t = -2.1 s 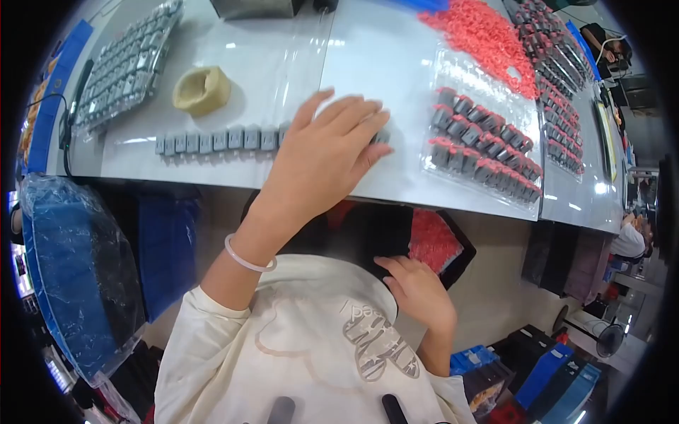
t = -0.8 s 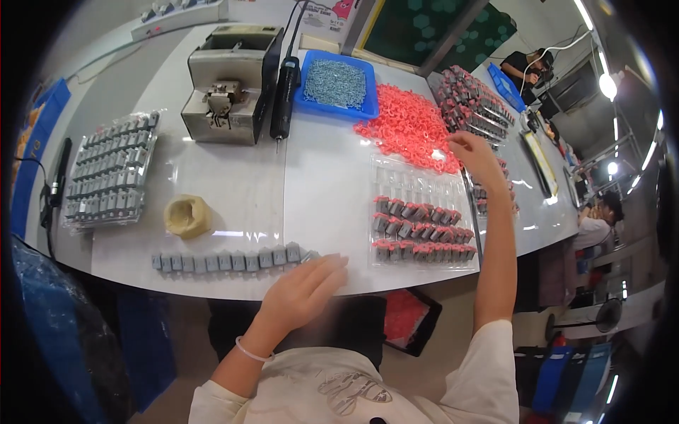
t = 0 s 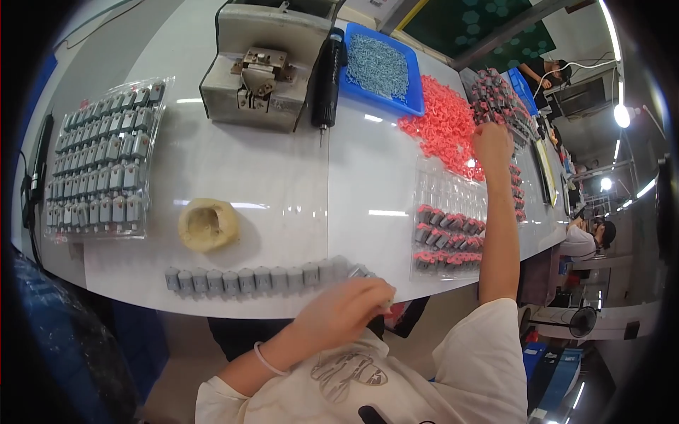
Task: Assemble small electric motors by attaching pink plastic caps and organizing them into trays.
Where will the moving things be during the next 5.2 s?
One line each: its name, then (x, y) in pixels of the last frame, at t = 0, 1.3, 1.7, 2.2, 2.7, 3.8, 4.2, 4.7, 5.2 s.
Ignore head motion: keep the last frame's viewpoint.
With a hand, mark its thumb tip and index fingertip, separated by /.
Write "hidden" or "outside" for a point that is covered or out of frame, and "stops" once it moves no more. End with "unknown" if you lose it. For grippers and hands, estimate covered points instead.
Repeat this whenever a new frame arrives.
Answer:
small gray motor: hidden (384, 315) (392, 327) (401, 340) (404, 330) (488, 223) (480, 225) stops
pink plastic cap: hidden (399, 312) (403, 324) (409, 340) (411, 330) (491, 218) (483, 219) stops
left hand: (381, 313)/(391, 292) (389, 327)/(392, 302) (397, 337)/(394, 306) (404, 344)/(394, 320) (407, 345)/(396, 300) (373, 321)/(367, 305) (366, 280)/(364, 261) (365, 288)/(371, 274) (372, 281)/(384, 270)
right hand: (474, 137)/(478, 136) (402, 310)/(406, 304) (404, 335)/(407, 324) (416, 351)/(419, 341) (415, 354)/(408, 321) (494, 224)/(494, 208) (489, 226)/(486, 216) (497, 177)/(492, 169) (456, 149)/(456, 144)

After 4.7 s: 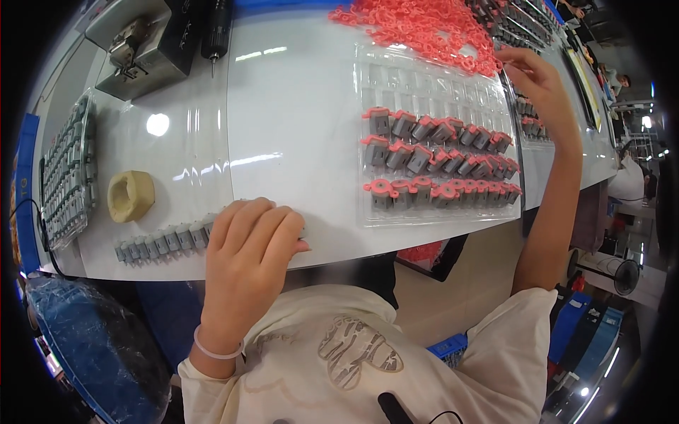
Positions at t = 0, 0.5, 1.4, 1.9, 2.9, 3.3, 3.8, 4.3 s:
small gray motor: (293, 235) (299, 239) (314, 278) (322, 278) (334, 319) (337, 298) (529, 146) (516, 145)
pink plastic cap: hidden hidden hidden (392, 229) (356, 317) (354, 298) (535, 140) (522, 137)
left hand: (298, 243)/(292, 225) (300, 234)/(290, 220) (320, 296)/(317, 263) (322, 289)/(324, 248) (353, 335)/(303, 298) (349, 318)/(310, 289) (262, 292)/(258, 247) (210, 264)/(211, 250)
right hand: (509, 69)/(500, 58) (445, 41)/(443, 35) (469, 31)/(470, 27) (401, 237)/(393, 205) (364, 340)/(360, 319) (353, 326)/(352, 293) (534, 149)/(539, 129) (522, 147)/(526, 137)

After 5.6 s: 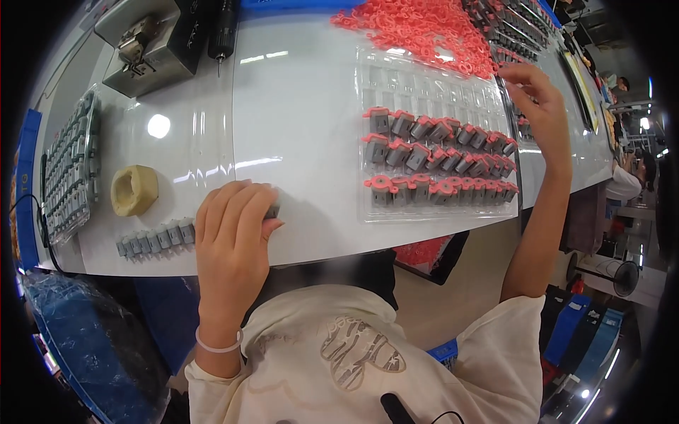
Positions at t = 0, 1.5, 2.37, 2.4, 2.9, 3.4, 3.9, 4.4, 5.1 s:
small gray motor: (272, 210) (285, 238) (302, 305) (301, 302) (309, 287) (319, 285) (328, 283) (335, 299) (325, 296)
pink plastic cap: hidden hidden (461, 145) (448, 163) (319, 282) (320, 297) (330, 288) (344, 293) (333, 295)
left hand: (271, 218)/(268, 196) (275, 242)/(293, 240) (318, 314)/(307, 282) (318, 314)/(308, 280) (320, 294)/(312, 264) (337, 306)/(332, 281) (333, 295)/(319, 246) (335, 302)/(317, 246) (341, 311)/(318, 239)
right hand: (512, 86)/(506, 75) (497, 47)/(496, 38) (472, 156)/(475, 136) (453, 185)/(454, 168) (341, 291)/(323, 285) (334, 305)/(329, 298) (342, 298)/(343, 285) (347, 316)/(334, 282) (349, 333)/(333, 299)

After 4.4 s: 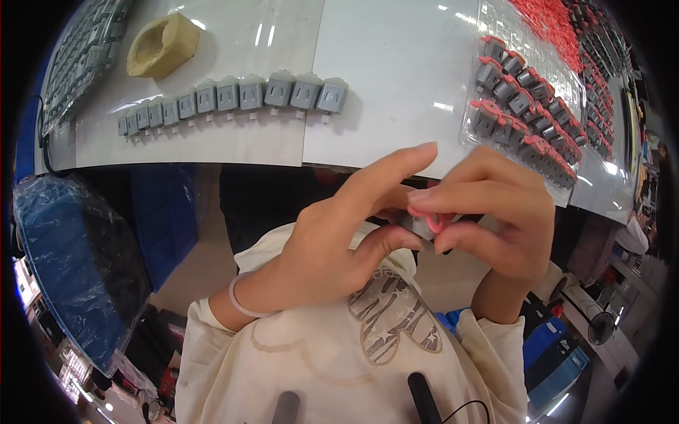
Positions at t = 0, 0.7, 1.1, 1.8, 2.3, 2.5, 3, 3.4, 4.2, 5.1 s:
small gray motor: (419, 225) (404, 220) (405, 223) (441, 241) (441, 230) (438, 208) (437, 219) (437, 198) (438, 212) (418, 223)
pink plastic cap: (433, 219) (417, 219) (417, 220) (456, 245) (460, 234) (452, 204) (449, 206) (443, 176) (440, 184) (424, 239)
left hand: (402, 232)/(424, 146) (416, 244)/(411, 143) (415, 245)/(412, 147) (437, 251)/(453, 173) (447, 251)/(444, 175) (439, 234)/(422, 162) (424, 245)/(434, 174) (420, 222)/(419, 155) (425, 210)/(414, 182) (395, 236)/(421, 170)
right hand: (429, 251)/(428, 201) (427, 274)/(422, 223) (424, 270)/(428, 219) (457, 271)/(455, 230) (454, 276)/(460, 231) (453, 283)/(481, 200) (425, 247)/(472, 185) (409, 233)/(461, 173) (445, 266)/(465, 177) (407, 227)/(439, 209)

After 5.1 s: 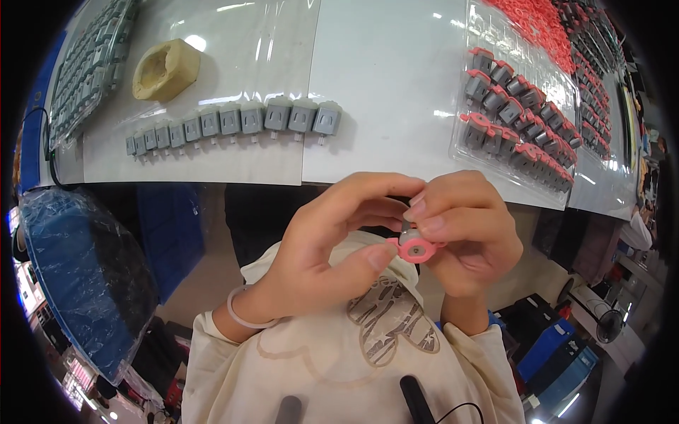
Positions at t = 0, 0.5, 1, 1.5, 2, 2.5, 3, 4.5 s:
small gray motor: (411, 235) (398, 230) (400, 231) (392, 238) (392, 265) (387, 265) (402, 208) (478, 34)
pink plastic cap: (416, 250) (395, 242) (399, 252) (392, 256) (388, 280) (385, 282) hidden (482, 25)
left hand: (389, 248)/(412, 185) (379, 250)/(409, 197) (392, 266)/(397, 188) (390, 261)/(394, 207) (395, 285)/(401, 238) (393, 279)/(395, 241) (380, 241)/(386, 163) (334, 137)/(327, 105)
right hand: (401, 239)/(427, 222) (391, 233)/(404, 228) (394, 260)/(423, 193) (392, 263)/(420, 213) (387, 276)/(437, 262) (384, 273)/(435, 267) (371, 239)/(380, 215) (540, 19)/(536, 10)

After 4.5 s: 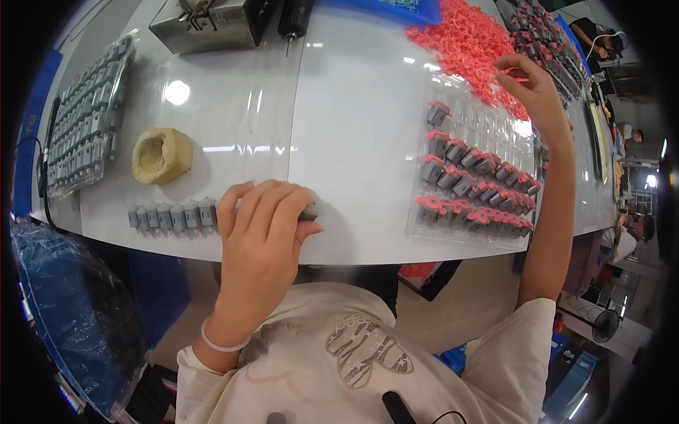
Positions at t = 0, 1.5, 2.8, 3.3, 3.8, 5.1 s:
small gray motor: (309, 211) (341, 266) (353, 311) (350, 295) (468, 117) (451, 121)
small gray motor: (284, 214) (284, 214) (284, 214) (284, 214) (284, 214) (316, 238)
pink plastic cap: hidden (358, 270) (369, 314) (360, 291) (474, 108) (456, 113)
left hand: (311, 224)/(304, 201) (348, 286)/(342, 244) (374, 326)/(345, 278) (356, 317)/(333, 257) (283, 229)/(281, 199) (338, 262)/(321, 223)
right hand: (500, 77)/(497, 67) (366, 292)/(369, 259) (375, 345)/(372, 307) (357, 335)/(356, 276) (475, 121)/(480, 104) (486, 64)/(487, 56)

